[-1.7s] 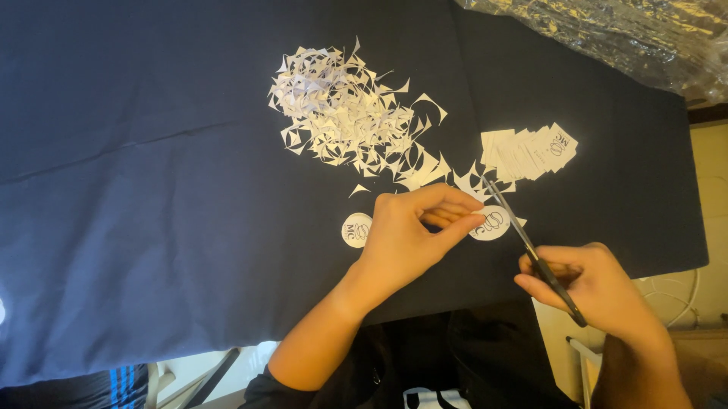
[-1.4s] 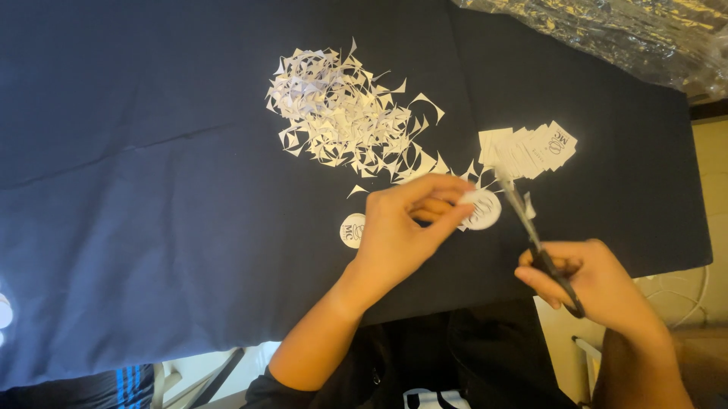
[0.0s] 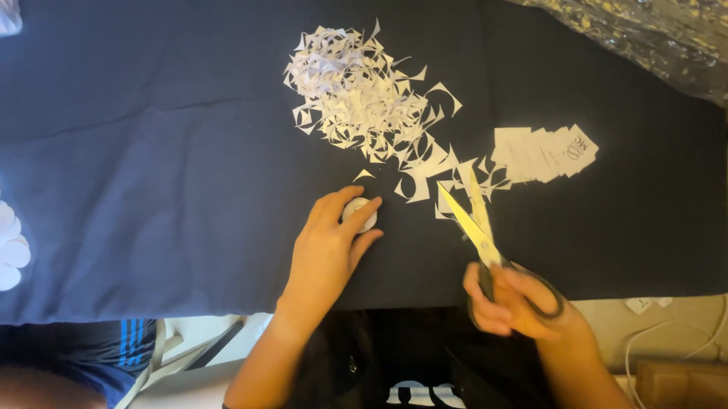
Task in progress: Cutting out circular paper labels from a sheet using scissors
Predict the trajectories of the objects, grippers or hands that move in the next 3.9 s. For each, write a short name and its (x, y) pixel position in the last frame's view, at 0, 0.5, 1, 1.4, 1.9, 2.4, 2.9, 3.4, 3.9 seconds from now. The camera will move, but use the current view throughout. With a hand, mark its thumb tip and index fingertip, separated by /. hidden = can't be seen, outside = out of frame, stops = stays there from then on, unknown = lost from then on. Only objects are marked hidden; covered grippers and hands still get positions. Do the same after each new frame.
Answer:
black-handled scissors: (489, 252) (547, 238) (560, 253) (611, 253) (623, 250) (633, 246) (600, 227) (575, 228) (522, 217)
white paper label with MC logo: (579, 148) (579, 148) (579, 148) (579, 148) (579, 148) (573, 170) (492, 186) (481, 185) (483, 150)
left hand: (376, 229)/(376, 200) (370, 230)/(379, 205) (445, 172)/(462, 138) (554, 174)/(565, 131) (543, 170)/(602, 129) (556, 170)/(581, 156) (506, 192)/(504, 173) (472, 186)/(454, 165) (484, 162)/(486, 136)
right hand: (495, 267)/(480, 301) (547, 257)/(524, 279) (567, 281)/(534, 302) (622, 280)/(601, 306) (628, 275)/(588, 295) (630, 263)/(595, 284) (581, 246)/(551, 260) (548, 251)/(523, 251) (493, 252)/(477, 232)

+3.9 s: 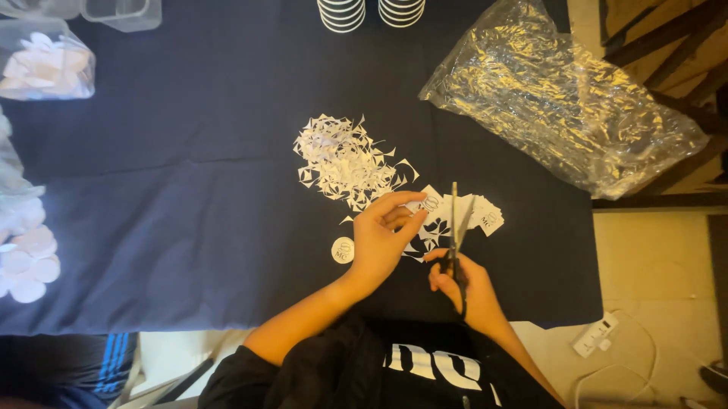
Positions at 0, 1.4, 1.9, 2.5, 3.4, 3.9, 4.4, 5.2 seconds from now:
black-handled scissors: (454, 250) (443, 236) (444, 233) (444, 232) (450, 243) stops
white paper label with MC logo: (427, 204) (430, 206) (431, 208) (432, 208) (430, 211) (431, 218) (431, 221) (425, 211)
left hand: (424, 212)/(425, 197) (432, 215)/(428, 197) (437, 215)/(430, 203) (436, 213)/(429, 203) (434, 217)/(431, 204) (432, 227)/(432, 214) (432, 230)/(432, 216) (426, 212)/(420, 196)
right hand: (434, 273)/(426, 260) (420, 256)/(417, 251) (421, 249)/(426, 265) (421, 246)/(423, 262) (429, 262)/(430, 264) (439, 269)/(438, 267) (442, 273)/(444, 273) (436, 269)/(433, 267)

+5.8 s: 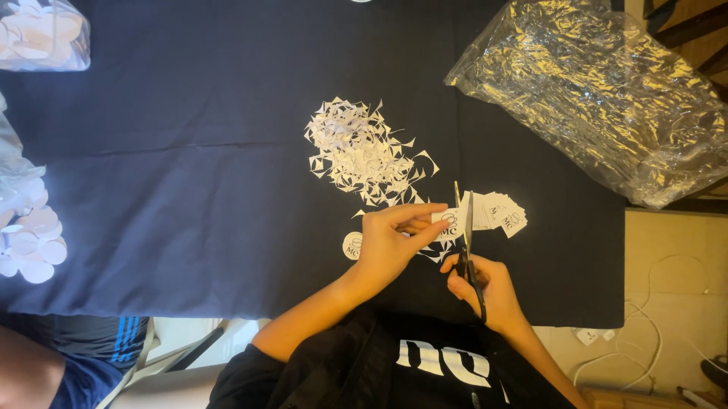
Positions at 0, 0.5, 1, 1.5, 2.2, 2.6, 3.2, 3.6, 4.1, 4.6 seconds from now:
left hand: (446, 227)/(445, 205) (447, 228)/(444, 205) (444, 226)/(442, 206) (446, 227)/(444, 205) (442, 234)/(443, 211) (446, 226)/(437, 191) (444, 230)/(443, 212) (440, 230)/(441, 211) (437, 229)/(444, 217) (439, 224)/(438, 198)

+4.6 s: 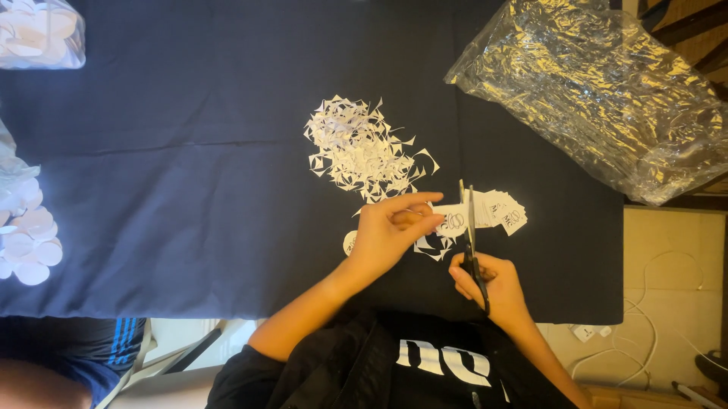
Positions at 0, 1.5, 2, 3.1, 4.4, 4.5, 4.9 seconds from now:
left hand: (439, 222)/(439, 197) (438, 226)/(439, 208) (438, 223)/(441, 205) (442, 226)/(444, 204) (440, 229)/(446, 212) stops

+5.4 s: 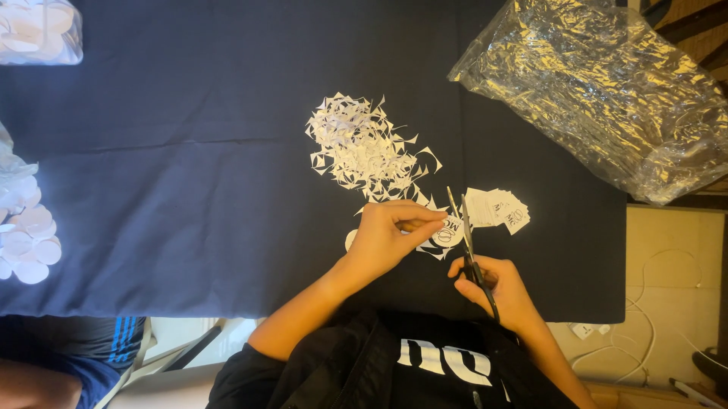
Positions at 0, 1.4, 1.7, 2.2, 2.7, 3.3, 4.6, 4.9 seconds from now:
black-handled scissors: (469, 250) (469, 252) (466, 254) (467, 257) (464, 263) (464, 277) (453, 258) (467, 252)
white paper label with MC logo: (447, 231) (444, 233) (442, 243) (441, 244) (431, 218) (391, 218) (374, 238) (373, 241)
left hand: (442, 226)/(446, 214) (439, 226)/(444, 216) (439, 236)/(442, 230) (441, 238)/(442, 232) (421, 214)/(435, 200) (388, 216)/(393, 201) (375, 263)/(387, 238) (361, 256)/(377, 241)
right hand: (454, 281)/(453, 275) (454, 281)/(456, 281) (454, 286)/(454, 287) (458, 289)/(461, 291) (471, 279)/(454, 294) (466, 288)/(455, 312) (447, 282)/(438, 290) (460, 271)/(444, 279)

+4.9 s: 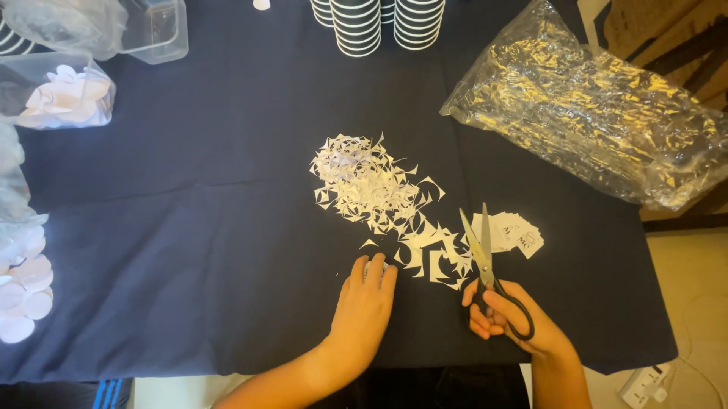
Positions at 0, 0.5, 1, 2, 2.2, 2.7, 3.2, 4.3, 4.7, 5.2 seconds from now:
black-handled scissors: (486, 270) (485, 272) (485, 270) (539, 293) (576, 298) (558, 302) (556, 306) (541, 294) (524, 265) (465, 285)
square paper label with MC logo: (528, 241) (528, 241) (528, 241) (528, 241) (528, 241) (528, 241) (529, 246) (496, 236) (471, 259) (455, 252)
left hand: (371, 291)/(387, 272) (380, 286)/(390, 259) (359, 295)/(389, 265) (511, 232)/(523, 220) (520, 252)/(523, 228) (503, 234)/(510, 231) (517, 245)/(523, 233) (492, 255)/(484, 233) (467, 264)/(459, 234) (454, 263)/(446, 248)
right hand: (481, 292)/(464, 305) (480, 291)/(462, 305) (479, 290)/(463, 303) (550, 310)/(508, 320) (580, 314)/(539, 321) (552, 316)/(519, 325) (542, 318)/(512, 324) (501, 301)/(497, 295) (474, 267)/(487, 263) (435, 316)/(432, 302)

